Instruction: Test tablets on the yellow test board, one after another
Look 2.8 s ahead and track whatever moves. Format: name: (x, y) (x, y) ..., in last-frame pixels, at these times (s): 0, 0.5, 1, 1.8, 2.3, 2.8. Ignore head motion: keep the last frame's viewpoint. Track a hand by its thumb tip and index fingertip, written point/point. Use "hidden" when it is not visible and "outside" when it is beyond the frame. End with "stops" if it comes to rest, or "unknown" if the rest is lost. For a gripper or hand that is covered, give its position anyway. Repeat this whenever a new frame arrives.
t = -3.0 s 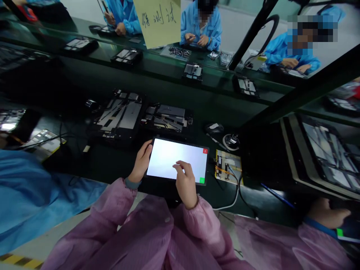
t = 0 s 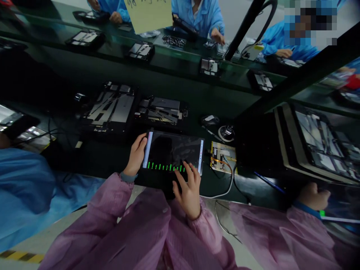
white USB cable: (229, 189) (227, 195) (240, 198) (222, 194) stops
right hand: (177, 182)/(176, 172) (234, 164)/(230, 163) (244, 167)/(242, 164) (210, 159)/(206, 158) stops

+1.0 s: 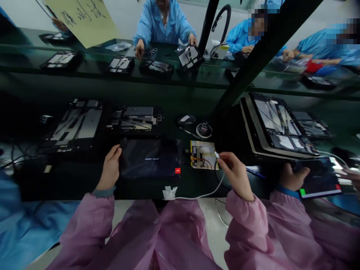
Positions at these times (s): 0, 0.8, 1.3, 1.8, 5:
tablet with silver back plate: (151, 158) (148, 160) (147, 161) (150, 159) (143, 164)
white USB cable: (214, 191) (199, 191) (200, 190) (199, 190) (213, 171)
left hand: (122, 149)/(121, 145) (120, 150)/(118, 147) (120, 151)/(118, 146) (121, 150)/(119, 145) (118, 155)/(114, 152)
right hand: (217, 159)/(216, 156) (188, 157)/(184, 157) (188, 158)/(184, 157) (187, 158)/(183, 157) (187, 160)/(186, 160)

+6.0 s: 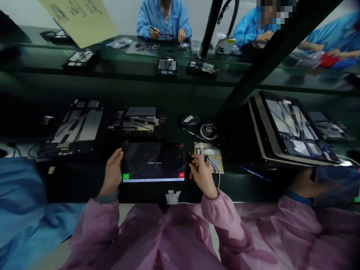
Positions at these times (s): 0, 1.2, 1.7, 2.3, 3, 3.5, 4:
thin black cable: (201, 154) (198, 152) (197, 148) (195, 150) (197, 152) (201, 150) (217, 167)
left hand: (123, 153)/(122, 149) (127, 156)/(127, 145) (125, 178)/(131, 145) (124, 149)/(130, 142) stops
right hand: (191, 164)/(189, 158) (189, 162)/(187, 161) (191, 161)/(190, 160) (189, 163)/(188, 163) (191, 165)/(188, 162) (191, 168)/(188, 164) (216, 187)/(215, 183)

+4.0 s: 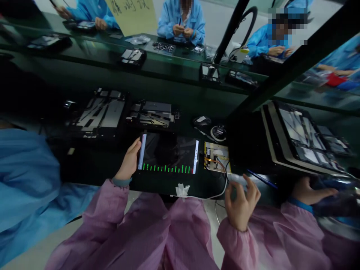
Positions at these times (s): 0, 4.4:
tablet with silver back plate: (169, 153) (161, 157)
right hand: (226, 185)/(225, 181) (193, 166)/(194, 153)

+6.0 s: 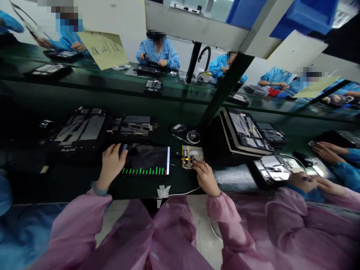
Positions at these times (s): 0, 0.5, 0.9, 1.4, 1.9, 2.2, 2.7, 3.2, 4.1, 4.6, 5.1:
tablet with silver back plate: (145, 160) (140, 160) (140, 160) (140, 160) (140, 160) (140, 160) (148, 160) (140, 151) (144, 160) stops
orange ribbon cable: (186, 158) (187, 162) (187, 161) (188, 161) (182, 157) (181, 157) (195, 163) stops
blue pen: hidden hidden (228, 167) (228, 167) (228, 167) (228, 167) (228, 167) (228, 167) (228, 169) (197, 192) (189, 179)
left hand: (127, 151)/(127, 147) (190, 171)/(190, 172) (187, 173)/(190, 172) (183, 156)/(183, 153) (178, 155)/(180, 154) (178, 153)/(180, 152) (122, 160)/(121, 156) (109, 158)/(108, 150) (142, 178)/(149, 170) (175, 195)/(175, 200) (147, 189)/(147, 198)
right hand: (199, 173)/(192, 169) (194, 171)/(191, 173) (192, 173)/(189, 175) (197, 156)/(192, 157) (183, 156)/(186, 153) (183, 155)/(184, 153) (171, 163)/(171, 158) (174, 158)/(172, 154) (234, 175)/(230, 171) (175, 189)/(181, 196) (174, 170)/(174, 177)

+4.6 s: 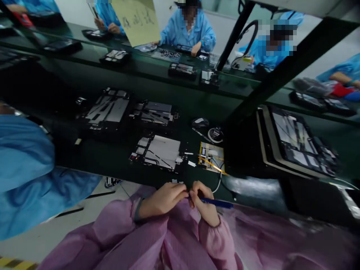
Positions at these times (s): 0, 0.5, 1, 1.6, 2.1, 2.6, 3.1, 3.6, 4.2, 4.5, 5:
blue pen: (214, 202) (206, 184) (194, 173) (190, 116) (184, 116) (190, 124) (185, 122) (191, 123) (190, 129) (192, 128) (197, 123)
left hand: (187, 195)/(187, 201) (160, 182)/(159, 191) (155, 174)/(161, 176) (139, 152)/(143, 152) (139, 138)/(143, 142) (159, 127)/(161, 123) (159, 119)/(158, 115) (159, 120)/(159, 116) (160, 124)/(160, 120) (163, 131)/(162, 126) (163, 128)/(161, 121)
right hand: (190, 191)/(194, 199) (190, 170)/(189, 176) (183, 162)/(181, 169) (177, 114)/(177, 122) (173, 115)/(174, 122) (179, 115)/(179, 120) (171, 121)/(172, 125) (177, 118)/(178, 125) (179, 126)/(180, 124) (181, 126)/(182, 124) (184, 119)/(183, 118)

